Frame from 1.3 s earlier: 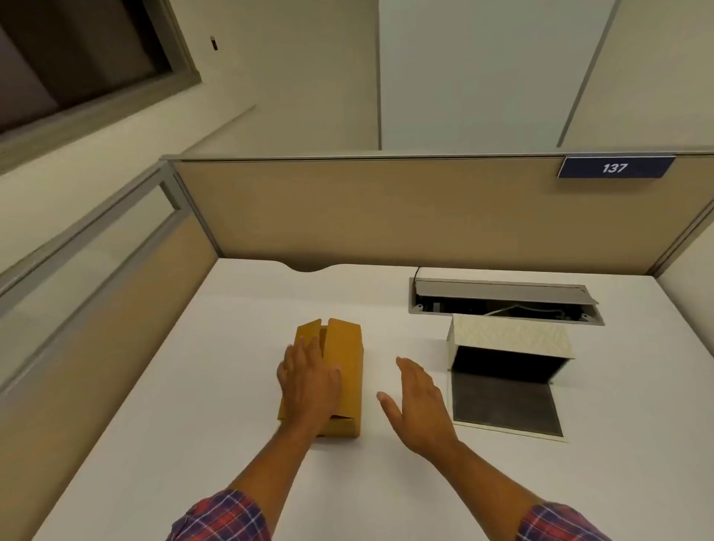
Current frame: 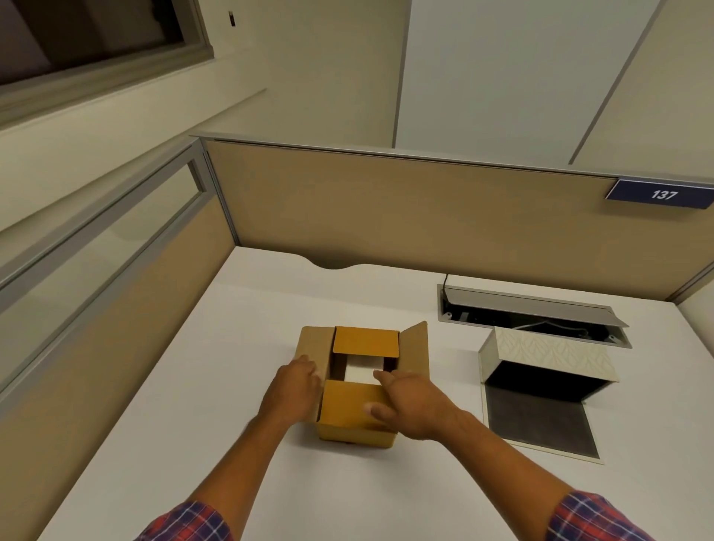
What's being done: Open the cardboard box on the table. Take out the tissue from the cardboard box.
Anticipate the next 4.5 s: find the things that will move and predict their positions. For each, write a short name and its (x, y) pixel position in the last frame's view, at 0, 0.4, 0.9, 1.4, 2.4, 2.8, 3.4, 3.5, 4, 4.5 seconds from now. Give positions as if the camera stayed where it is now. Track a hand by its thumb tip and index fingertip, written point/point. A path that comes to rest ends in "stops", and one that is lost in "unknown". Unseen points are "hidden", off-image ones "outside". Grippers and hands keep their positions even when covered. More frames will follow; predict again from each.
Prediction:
brown cardboard box: (360, 382) (362, 390) (364, 390) (362, 393) (361, 386) (362, 388) (352, 390) (349, 391) (338, 390) (338, 390)
stack of white tissues: (363, 374) (363, 374) (363, 374) (363, 374) (369, 382) (374, 383) (367, 384) (362, 377) (386, 363) (505, 373)
left hand: (310, 370)/(313, 377) (337, 426)/(315, 362) (330, 435)/(314, 361) (329, 433)/(313, 360) (388, 382)/(359, 379) (393, 382)/(370, 384) (382, 370)/(374, 375) (375, 363)/(368, 368) (375, 347)/(383, 341) (481, 357)/(494, 352)
right hand: (365, 403)/(376, 377) (366, 394)/(388, 415) (368, 362)/(378, 321) (370, 357)/(382, 327) (391, 411)/(411, 373) (395, 412)/(413, 373) (390, 403)/(409, 368) (390, 398)/(407, 365) (400, 403)/(428, 356) (528, 439)/(557, 397)

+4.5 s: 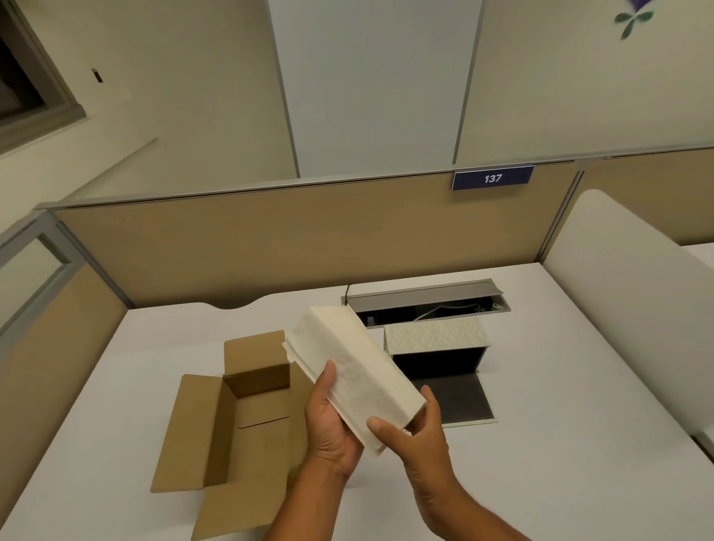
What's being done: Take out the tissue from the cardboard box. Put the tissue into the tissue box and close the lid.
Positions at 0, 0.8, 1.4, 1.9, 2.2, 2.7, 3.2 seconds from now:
stack of white tissues: (354, 374) (447, 417) (441, 380) (442, 379) (442, 379) (447, 375) hidden
cream patterned tissue box: (437, 357) (437, 357) (437, 357) (437, 357) (437, 357) (442, 355) (449, 377)
left hand: (336, 364)/(352, 355) (408, 407)/(401, 416) (408, 364)/(392, 383) (409, 360)/(389, 380) (410, 361)/(389, 377) (397, 353)/(397, 347) (400, 377)/(403, 384)
right hand: (364, 431)/(416, 379) (484, 401)/(486, 411) (473, 356)/(477, 367) (471, 356)/(486, 360) (472, 355)/(489, 354) (492, 346)/(487, 345) (504, 374)/(498, 401)

